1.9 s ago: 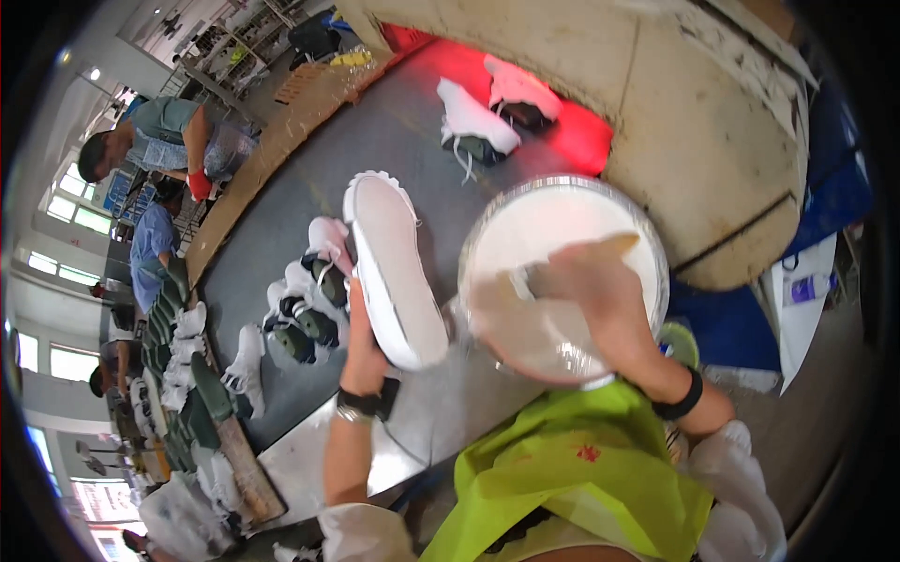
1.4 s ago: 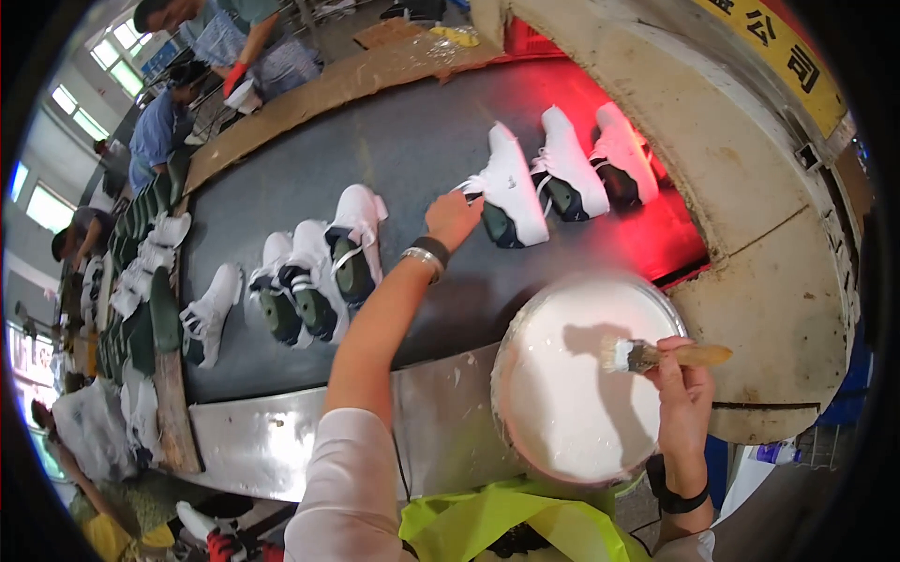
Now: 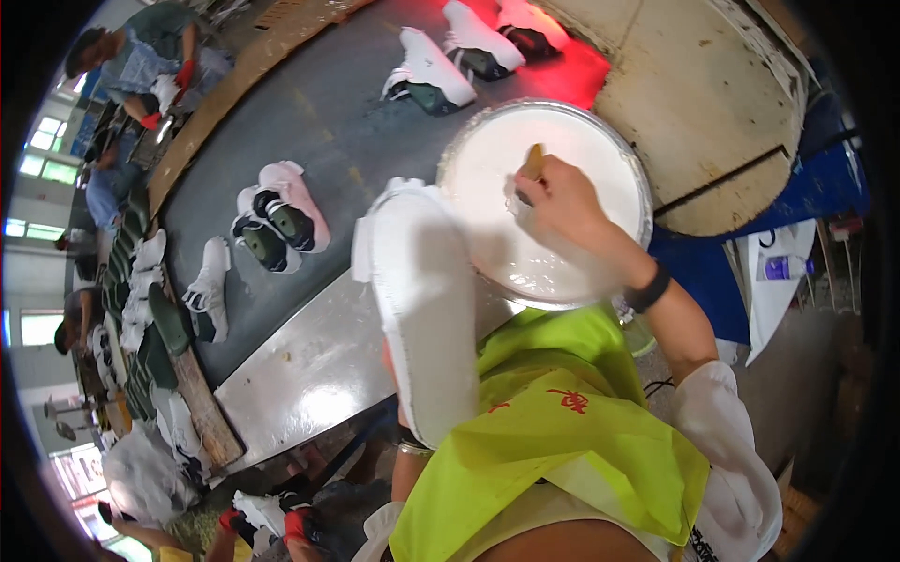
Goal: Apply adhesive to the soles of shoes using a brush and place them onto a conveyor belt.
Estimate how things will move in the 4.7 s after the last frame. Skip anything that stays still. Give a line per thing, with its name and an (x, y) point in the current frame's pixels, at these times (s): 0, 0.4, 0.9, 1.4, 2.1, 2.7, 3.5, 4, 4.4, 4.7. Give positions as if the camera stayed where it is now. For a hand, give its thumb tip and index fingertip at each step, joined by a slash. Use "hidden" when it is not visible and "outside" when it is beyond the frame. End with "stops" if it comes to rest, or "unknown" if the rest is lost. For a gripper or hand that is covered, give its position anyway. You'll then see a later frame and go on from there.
wooden-handled glue brush: (529, 176) (502, 149) (501, 137) (489, 157) (463, 152) (431, 184) (465, 205) (504, 215) (458, 203) (552, 167)
white shoe on green last: (422, 309) (462, 286) (453, 286) (434, 285) (438, 303) (434, 315) (427, 302) (371, 290) (343, 287) (363, 105)
left hand: (408, 233)/(390, 203) (406, 313)/(454, 290) (399, 318)/(444, 298) (383, 309)/(419, 289) (384, 318)/(431, 295) (380, 320)/(419, 296) (373, 316)/(417, 292) (279, 447)/(278, 430) (193, 428)/(201, 405) (324, 111)/(356, 106)
right hand: (518, 180)/(527, 179) (502, 144)/(496, 147) (493, 139)/(490, 148) (489, 174)/(482, 167) (457, 149)/(449, 157) (432, 192)/(423, 187) (445, 232)/(434, 220) (479, 231)/(483, 211) (452, 196)/(443, 208) (536, 169)/(529, 164)

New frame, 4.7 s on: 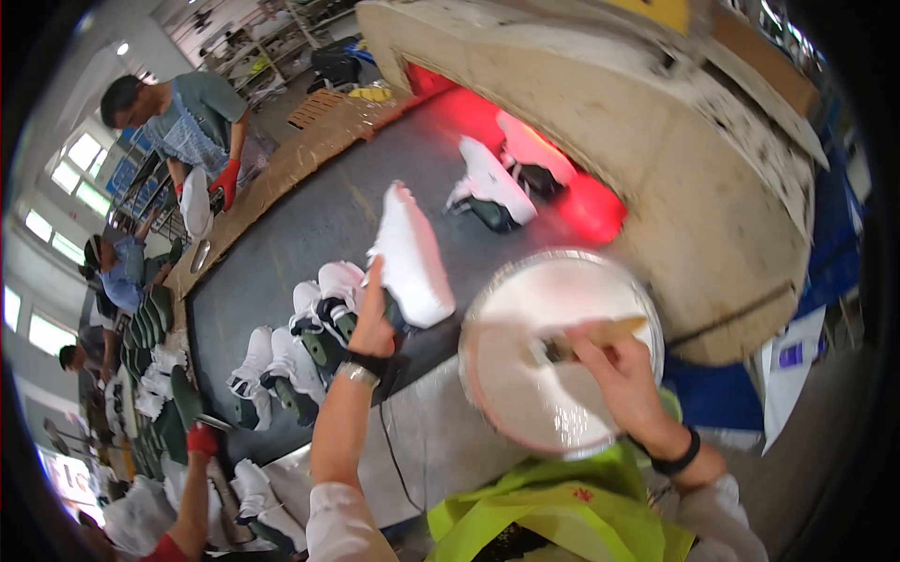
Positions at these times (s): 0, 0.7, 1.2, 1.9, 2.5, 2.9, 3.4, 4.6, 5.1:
wooden-handled glue brush: (588, 339) (598, 340) (612, 327) (609, 385) (514, 353) (455, 389) (502, 394) (445, 350) (512, 373)
white shoe on green last: (411, 257) (446, 226) stops
white shoe on green last: (345, 298) (347, 314) (347, 270) (341, 440) (398, 476) (426, 468) (416, 464) (424, 474) (392, 492)
left hand: (374, 259)/(402, 252) (370, 309)/(347, 315) (351, 256)/(328, 279) (357, 448)/(365, 418) (390, 496)/(409, 466) (396, 465)/(440, 446) (389, 466)/(426, 453) (379, 478)/(407, 467) (357, 366)/(383, 344)
right hand: (575, 343)/(568, 336) (605, 335)/(591, 326) (619, 322)/(609, 320) (594, 386)/(585, 376) (512, 348)/(514, 341) (440, 392)/(438, 390) (491, 395)/(491, 393) (440, 350)/(445, 349) (508, 375)/(514, 371)

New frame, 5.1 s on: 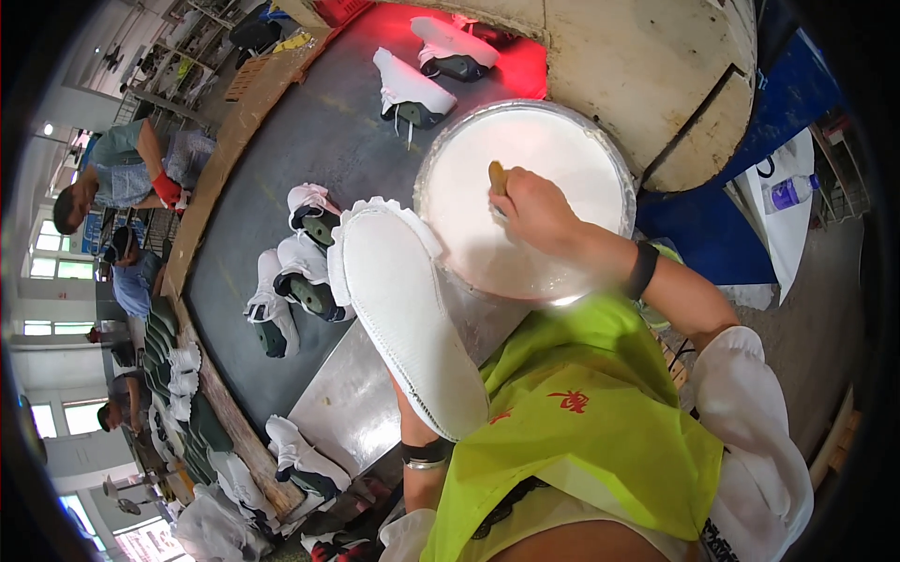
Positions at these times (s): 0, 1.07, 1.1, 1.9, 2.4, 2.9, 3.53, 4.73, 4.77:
wooden-handled glue brush: (499, 190) (489, 234) (485, 227) (550, 142) (541, 119) (548, 106) (576, 135) (427, 228) (427, 237)
white shoe on green last: (409, 316) (437, 293) (439, 294) (412, 120) (396, 114) stops
white shoe on green last: (315, 214) (315, 214) (315, 214) (315, 214) (332, 198) (331, 185) (340, 239) (441, 322) (440, 321)
left hand: (352, 213)/(371, 187) (403, 304)/(430, 276) (406, 306)/(432, 280) (373, 140)/(371, 143) (361, 189)/(348, 204) (358, 171)/(323, 193) (331, 237)/(335, 237) (393, 350)/(437, 325) (393, 350)/(438, 324)
right hand: (495, 191)/(501, 190) (487, 235)/(483, 231) (479, 233)/(473, 225) (533, 149)/(526, 142) (544, 112)/(532, 108) (553, 90)/(542, 87) (584, 130)/(571, 122) (422, 231)/(419, 227) (420, 243)/(418, 240)

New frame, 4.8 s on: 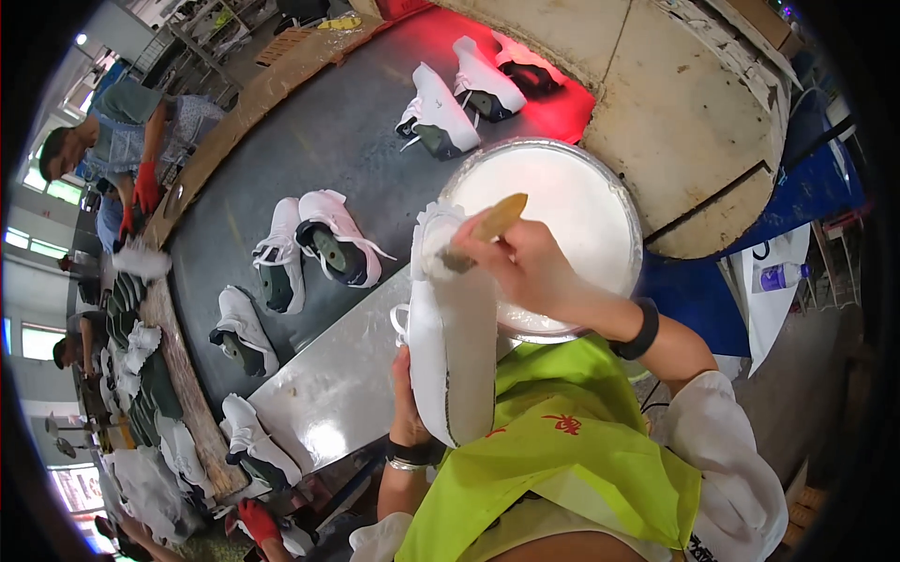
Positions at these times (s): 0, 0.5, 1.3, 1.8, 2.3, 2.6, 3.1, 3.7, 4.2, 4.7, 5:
wooden-handled glue brush: (475, 235) (519, 225) (467, 203) (445, 181) (454, 198) (477, 267) (483, 265) (571, 179) (561, 200) (527, 179) (534, 192)
white shoe on green last: (453, 326) (435, 324) (435, 330) (423, 334) (387, 345) (366, 357) (352, 301) (401, 142) (418, 126) stops
white shoe on green last: (280, 256) (280, 256) (280, 256) (280, 256) (280, 256) (280, 256) (280, 256) (280, 256) (290, 244) (268, 284) (230, 322)
white shoe on green last: (245, 332) (245, 332) (245, 332) (245, 332) (245, 332) (245, 332) (245, 332) (245, 332) (245, 332) (245, 332) (216, 370)
left hand: (397, 347)/(447, 329) (383, 349)/(426, 331) (387, 354)/(415, 332) (371, 362)/(403, 343) (359, 375)/(380, 344) (362, 402)/(384, 366) (312, 305)/(348, 267) (411, 159)/(387, 157) (329, 204)/(280, 198) (275, 290)/(253, 299) (244, 309)/(217, 319)
right hand: (468, 240)/(463, 236) (507, 224)/(502, 232) (459, 200)/(461, 217) (437, 186)/(437, 183) (449, 208)/(443, 205) (473, 257)/(459, 271) (482, 263)/(473, 261) (592, 167)/(573, 165) (572, 183)/(554, 178) (541, 171)/(531, 159) (545, 176)/(528, 172)

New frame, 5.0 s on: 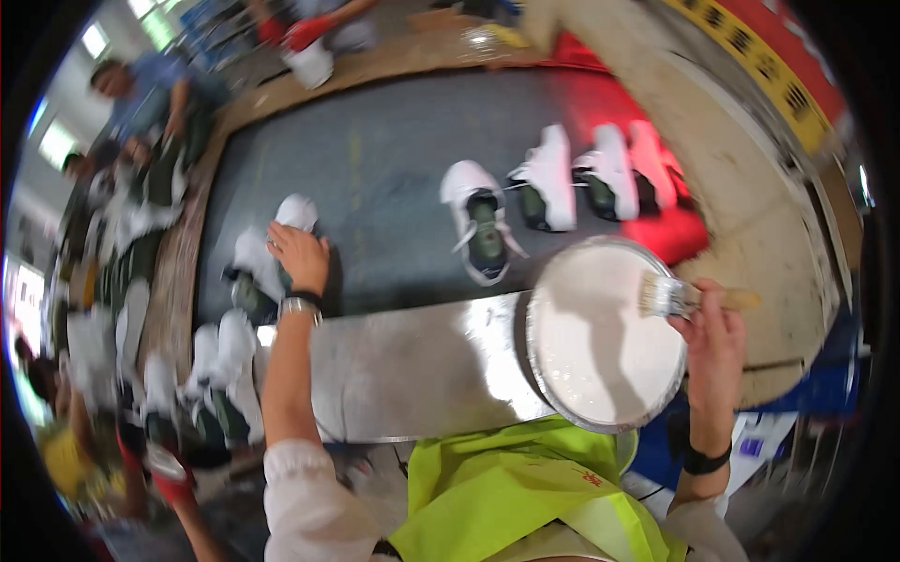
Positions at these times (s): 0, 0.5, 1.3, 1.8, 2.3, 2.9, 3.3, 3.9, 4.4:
wooden-handled glue brush: (696, 298) (712, 313) (615, 302) (610, 289) (600, 261) (591, 332) (612, 272) (599, 310) (587, 329)
white shoe on green last: (477, 221) (480, 202) (427, 367) (494, 374) (510, 378) (505, 364) (505, 369) (493, 371) (453, 362)
white shoe on green last: (295, 236) (325, 241) stops
white shoe on green last: (255, 274) (287, 269) stops
left hand: (319, 234)/(287, 225) (483, 204)/(441, 198) (405, 403)/(444, 393) (454, 370)/(489, 370) (456, 369)/(500, 372) (456, 354)/(492, 357) (452, 366)/(474, 357) (447, 370)/(460, 361) (431, 358)/(458, 348)
right hand: (712, 293)/(696, 282) (731, 311)/(714, 298) (612, 303)/(613, 302) (612, 288)/(604, 279) (603, 258)/(589, 259) (585, 344)/(577, 329) (613, 269)/(598, 273) (590, 326)/(584, 312) (594, 320)/(577, 328)

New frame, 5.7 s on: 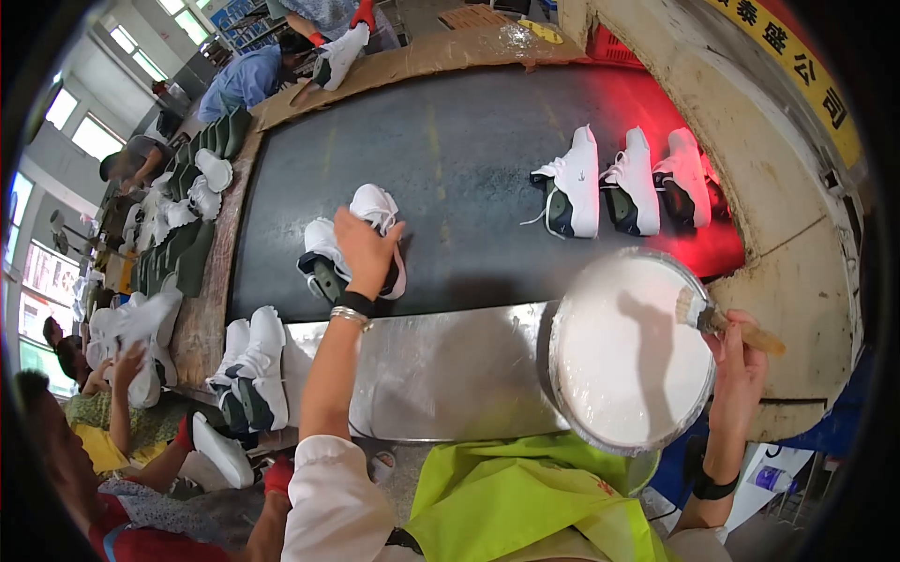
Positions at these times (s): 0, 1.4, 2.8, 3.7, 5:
wooden-handled glue brush: (727, 325) (646, 321) (618, 370) (615, 327) (602, 319)
white shoe on green last: (377, 236) (486, 384) (493, 394) (510, 411) (489, 409)
left hand: (400, 224)/(354, 211) (433, 388)/(480, 385) (446, 388)/(483, 372) (453, 398)/(491, 391) (429, 403)/(470, 387)
right hand: (736, 321)/(727, 310) (639, 320)/(641, 318) (620, 357)/(603, 351) (616, 325)/(602, 325) (598, 321)/(590, 309)

